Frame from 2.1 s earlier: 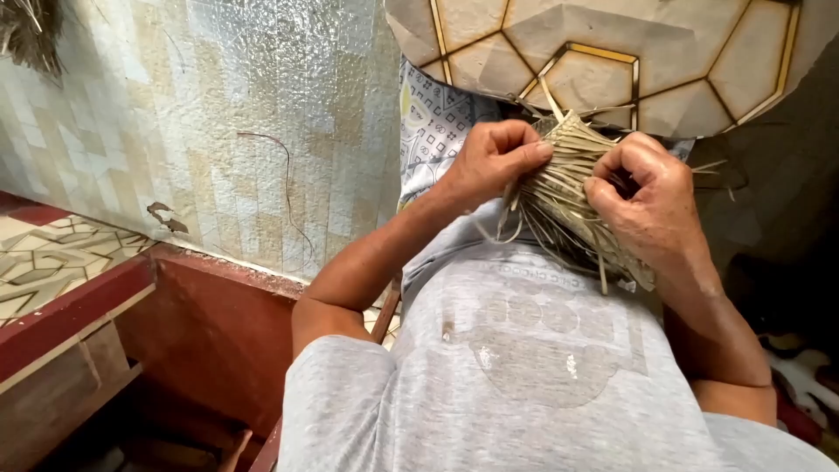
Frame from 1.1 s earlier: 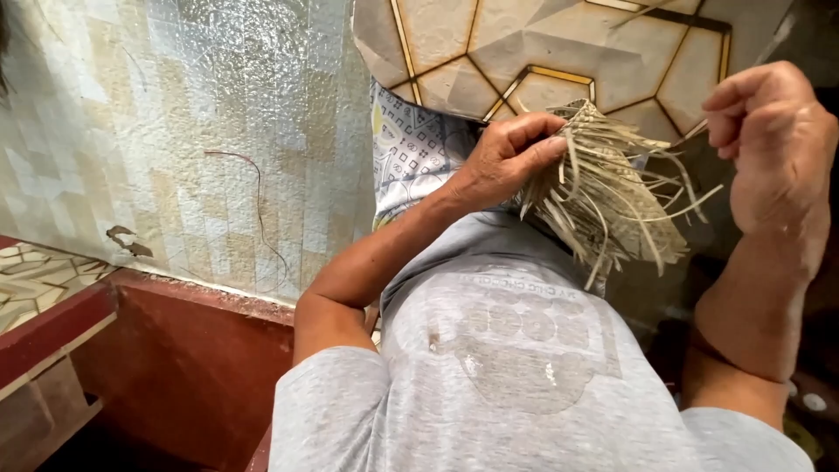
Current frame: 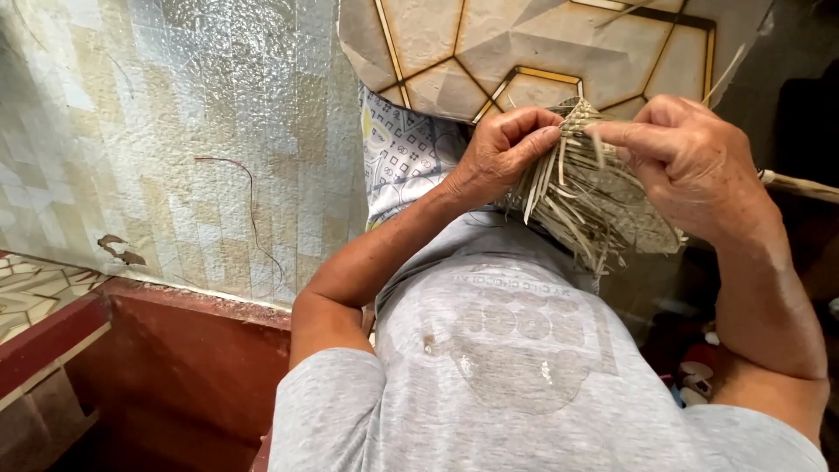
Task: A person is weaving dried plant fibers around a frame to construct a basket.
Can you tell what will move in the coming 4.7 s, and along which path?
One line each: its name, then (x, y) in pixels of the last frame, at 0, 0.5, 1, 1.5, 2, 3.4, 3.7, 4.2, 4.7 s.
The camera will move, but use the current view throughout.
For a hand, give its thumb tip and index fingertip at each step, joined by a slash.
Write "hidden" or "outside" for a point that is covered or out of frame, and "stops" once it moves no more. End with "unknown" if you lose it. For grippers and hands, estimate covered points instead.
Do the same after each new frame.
woven straw basket with loose strands: (596, 186) (591, 188) (593, 188) (590, 185) (589, 187) (586, 193) (585, 193) (589, 179) (573, 186)
wooden-handled metal weaving tool: (773, 180) (770, 171) (762, 165) (751, 163) (745, 162) (723, 103) (720, 98) (575, 102) (720, 169)
left hand: (554, 137)/(568, 133) (558, 139)/(565, 141) (552, 143)/(568, 140) (552, 142)/(567, 130) (544, 163)/(563, 120) (568, 114)/(569, 100) (567, 108)/(568, 94) (550, 111)/(558, 83) (538, 128)/(538, 117)
right hand: (635, 153)/(594, 133) (633, 147)/(589, 141) (621, 149)/(592, 135) (615, 148)/(587, 137) (595, 146)/(582, 130) (593, 102)/(595, 102) (590, 82)/(588, 85) (602, 105)/(576, 88) (586, 147)/(563, 124)

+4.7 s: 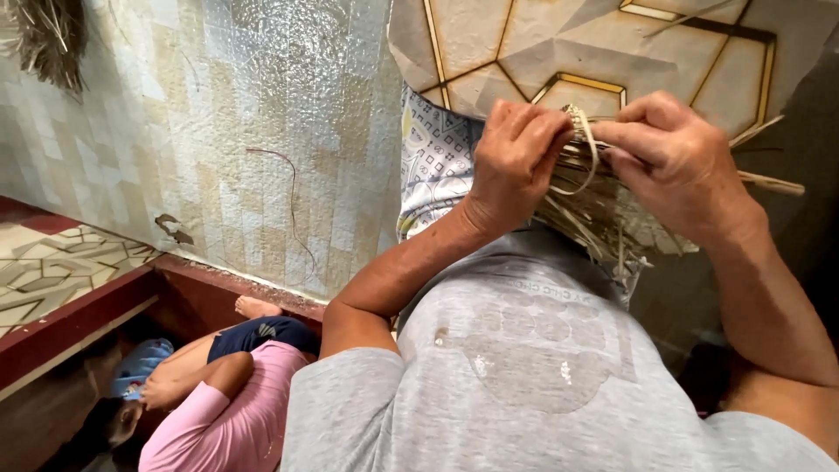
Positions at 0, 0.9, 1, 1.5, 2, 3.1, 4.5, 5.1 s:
woven straw basket with loose strands: (600, 190) (582, 195) (583, 194) (578, 192) (584, 189) (574, 191) (561, 191) (575, 194)
wooden-handled metal weaving tool: (752, 180) (741, 175) (743, 175) (752, 169) (630, 135) (613, 142) (599, 144) (618, 148)
left hand: (568, 131)/(570, 121) (534, 151)/(527, 151) (533, 148)/(526, 149) (536, 148)/(532, 148) (544, 143)/(535, 140) (523, 160)/(514, 169) (514, 156)/(521, 157) (555, 150)/(560, 162)
right hand: (615, 152)/(593, 129) (605, 162)/(569, 151) (602, 161)/(570, 150) (606, 157)/(567, 148) (594, 156)/(593, 134) (583, 164)/(588, 146) (573, 164)/(583, 156) (588, 152)/(583, 143)

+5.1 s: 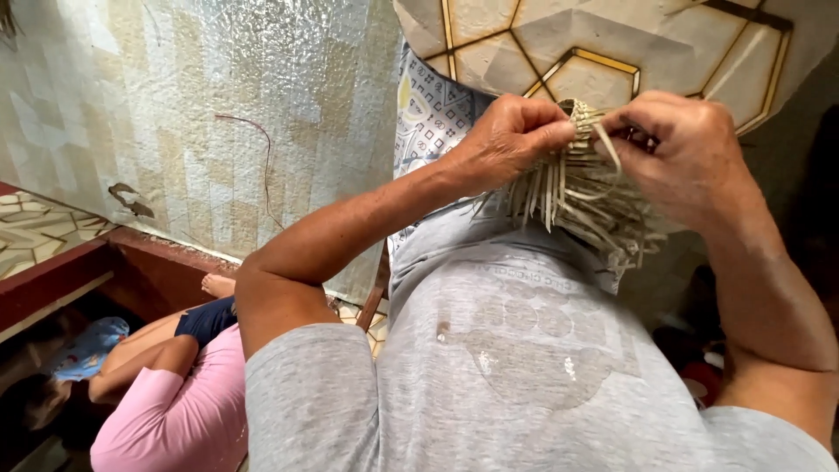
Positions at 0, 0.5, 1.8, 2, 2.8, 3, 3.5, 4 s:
woven straw basket with loose strands: (587, 184) (601, 185) (608, 186) (606, 186) (606, 189) (605, 189) stops
wooden-handled metal weaving tool: (637, 136) (634, 110) (636, 114) (646, 114) (643, 118) (654, 119) (651, 128) (656, 141)
left hand: (571, 136)/(574, 149) (558, 157)/(590, 132) (584, 155)/(588, 136) (583, 154)/(586, 138) (573, 121)/(567, 153) (565, 155)/(583, 143) (568, 141)/(574, 145) (558, 147)/(580, 138)
right hand: (604, 140)/(600, 130) (598, 129)/(605, 129) (614, 135)/(616, 135) (617, 139)/(621, 134) (611, 144)/(618, 144) (617, 144)/(623, 144) (618, 155)/(625, 155) (617, 158)/(621, 154)

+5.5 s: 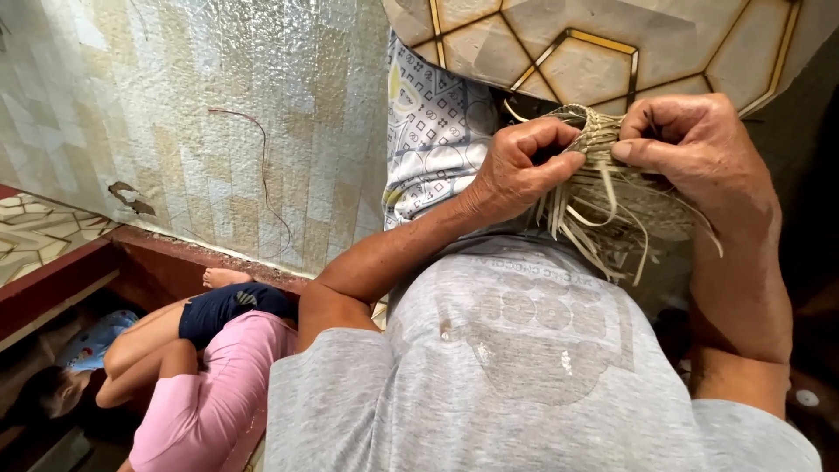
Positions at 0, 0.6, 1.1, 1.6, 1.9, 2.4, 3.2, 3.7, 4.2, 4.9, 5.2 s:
woven straw basket with loose strands: (606, 190) (609, 190) (604, 190) (595, 190) (595, 193) (615, 167) (623, 170) (610, 165) (609, 169) (612, 171) (614, 175)
wooden-handled metal weaving tool: (653, 126) (650, 132) (647, 137) (638, 147) (622, 152) (693, 153) outside (822, 157) (814, 160) (790, 150) (789, 139)
left hand: (577, 162)/(581, 157) (582, 157)/(584, 147) (562, 127)/(577, 147) (559, 139)/(575, 142) (563, 154)/(562, 158) (579, 98)/(578, 135) (579, 126)/(590, 125) (582, 117)/(593, 118) (585, 121)/(591, 124) (580, 122)/(587, 130) (582, 128)/(590, 137)
right hand: (620, 158)/(628, 155) (619, 156)/(627, 156) (615, 160)/(623, 158) (607, 167)/(618, 164) (597, 171)/(605, 162) (639, 123)/(640, 118) (674, 131)/(658, 109) (670, 130)/(618, 120) (676, 125)/(608, 120) (650, 144)/(614, 125) (631, 143)/(616, 131)

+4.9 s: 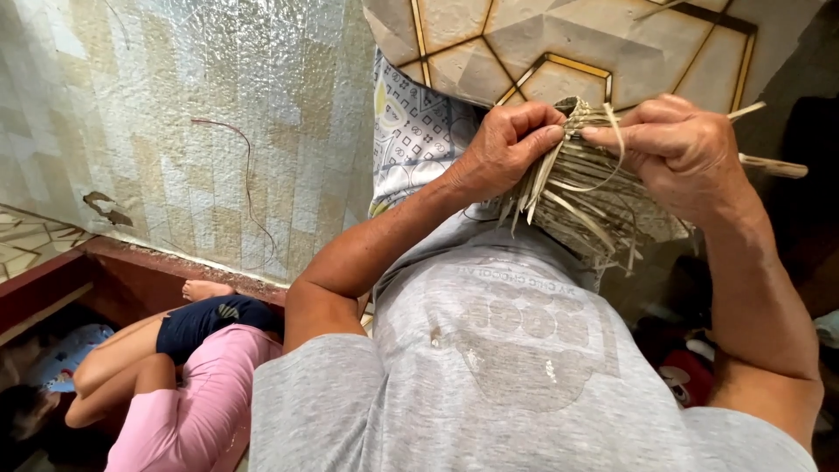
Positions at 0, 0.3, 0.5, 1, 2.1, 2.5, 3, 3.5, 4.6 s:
woven straw basket with loose strands: (590, 181) (592, 184) (590, 182) (589, 179) (580, 176) (571, 178) (579, 183) (582, 168) (589, 185)
wooden-handled metal weaving tool: (752, 161) (751, 151) (750, 154) (746, 152) (724, 126) (708, 107) (705, 98) (580, 106) (745, 128)
left hand: (559, 134)/(566, 142) (561, 139)/(569, 148) (555, 151)/(571, 145) (553, 159)/(576, 134) (556, 120)/(539, 99) (573, 117)/(566, 80) (559, 99)/(560, 97) (554, 87)/(550, 87) (542, 140)/(532, 132)
right hand: (625, 155)/(591, 137) (607, 154)/(593, 142) (611, 151)/(592, 140) (598, 147)/(588, 133) (584, 111)/(566, 92) (563, 94)/(573, 92) (577, 82)/(582, 79) (596, 106)/(589, 94) (603, 139)/(576, 126)

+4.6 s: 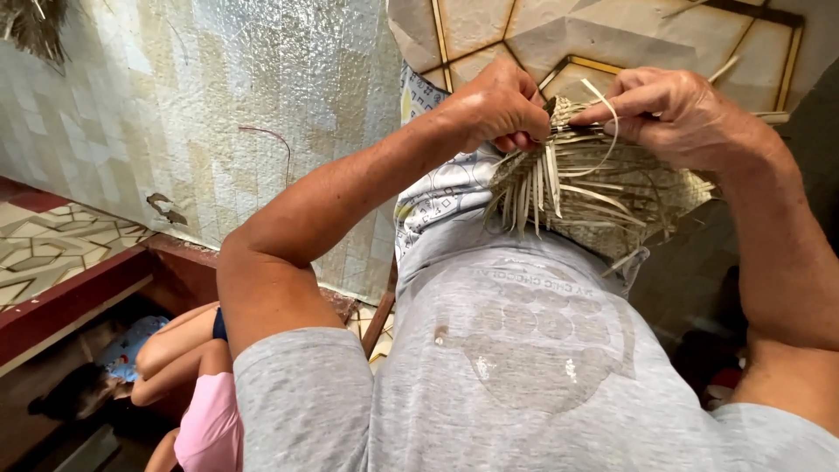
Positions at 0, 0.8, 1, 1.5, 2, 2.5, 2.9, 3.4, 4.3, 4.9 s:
woven straw basket with loose strands: (596, 181) (601, 176) (601, 177) (601, 175) (603, 169) (589, 176) (578, 177) (575, 179) (579, 181) (580, 174)
wooden-handled metal weaving tool: (763, 118) (773, 116) (775, 116) (791, 117) (649, 102) (625, 116) (607, 127) (606, 129) (615, 128) (614, 122)
left hand: (547, 136)/(536, 128) (550, 141)/(542, 135) (549, 137)/(544, 134) (560, 133)/(546, 128) (563, 133)/(562, 133) (540, 98)/(539, 115) (528, 141)/(521, 147) (527, 131)/(518, 142) (540, 135)/(538, 144) (541, 130)/(543, 137)
right hand: (613, 134)/(583, 121) (627, 133)/(586, 126) (630, 133)/(587, 124) (644, 125)/(591, 122) (608, 119)/(608, 108) (588, 136)/(586, 124) (573, 150)/(575, 135) (570, 153)/(570, 136) (575, 151)/(577, 135) (582, 138)/(580, 126)

